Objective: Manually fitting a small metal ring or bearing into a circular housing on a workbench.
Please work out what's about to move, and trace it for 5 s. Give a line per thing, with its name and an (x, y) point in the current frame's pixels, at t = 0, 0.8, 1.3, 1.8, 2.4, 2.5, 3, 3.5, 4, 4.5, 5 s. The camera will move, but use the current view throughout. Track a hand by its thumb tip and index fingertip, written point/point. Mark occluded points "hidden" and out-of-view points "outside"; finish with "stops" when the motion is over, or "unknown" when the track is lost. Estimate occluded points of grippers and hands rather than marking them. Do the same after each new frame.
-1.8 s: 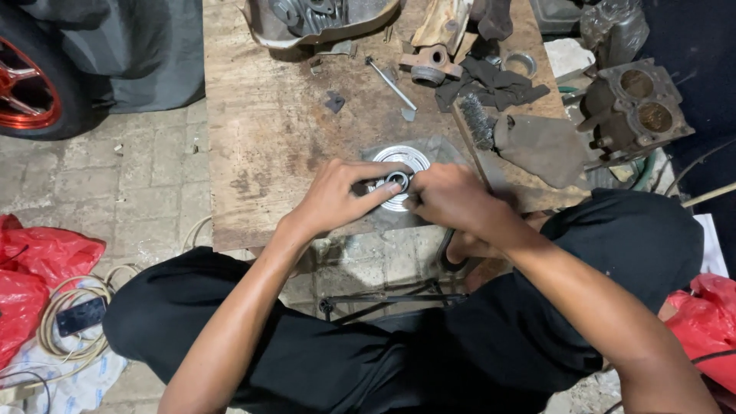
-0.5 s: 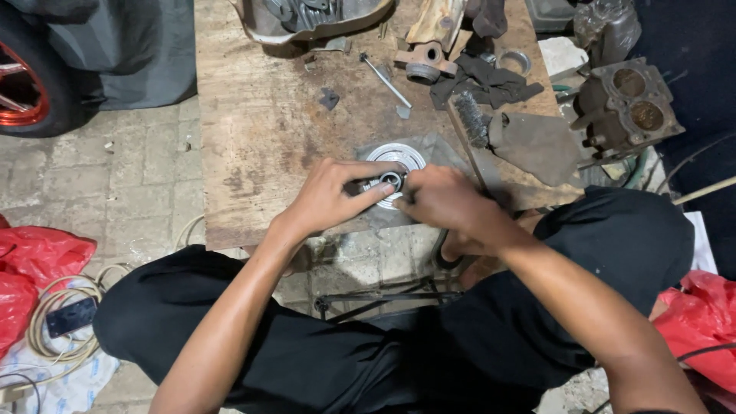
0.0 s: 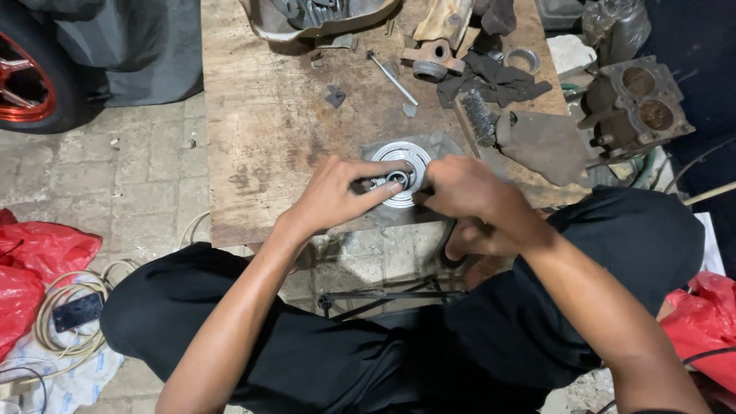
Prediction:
small dark piece of sandpaper: (424, 187) (424, 187) (439, 179) (433, 189) (423, 188) (423, 189) (419, 187) (414, 188) (422, 187) (421, 188) (412, 191)
left hand: (398, 189)/(406, 170) (398, 190)/(410, 171) (399, 187)/(409, 168) (407, 172)/(411, 154) (401, 186)/(409, 168) stops
right hand: (418, 203)/(429, 191) (419, 204)/(430, 193) (436, 193)/(433, 190) (420, 201)/(431, 192) (421, 202)/(424, 190) (424, 204)/(423, 188) (409, 202)/(420, 178) (404, 204)/(417, 196) (413, 199)/(428, 185) (413, 203)/(425, 184) (398, 203)/(410, 200)

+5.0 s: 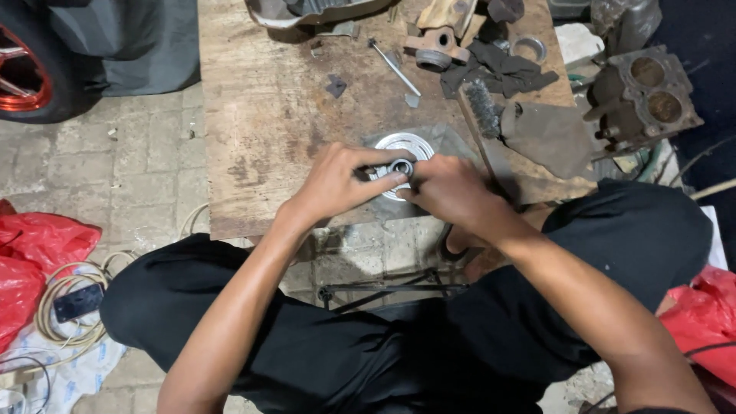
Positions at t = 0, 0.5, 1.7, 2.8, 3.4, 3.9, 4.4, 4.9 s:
right hand: (400, 196)/(412, 193) (408, 194)/(420, 190) (406, 194)/(422, 190) (424, 196)/(419, 182) (422, 194)/(432, 186) (423, 198)/(419, 172) (419, 198)/(428, 172) (420, 195)/(424, 165)

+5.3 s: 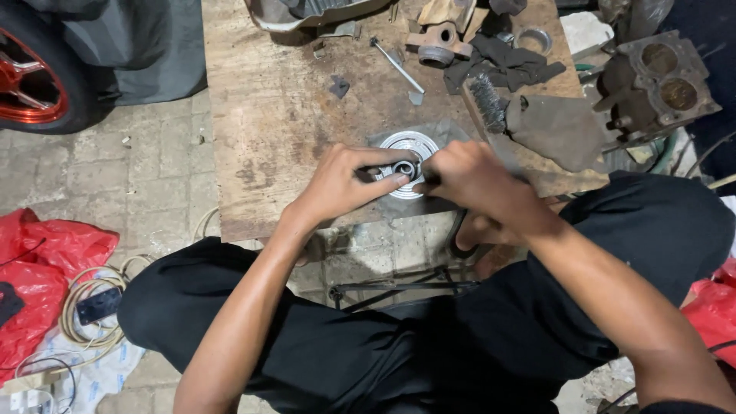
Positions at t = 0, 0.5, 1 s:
small dark piece of sandpaper: (429, 178) (444, 171) (425, 180)
right hand: (417, 193)/(426, 168) (424, 184)/(436, 180) (427, 194)/(421, 184)

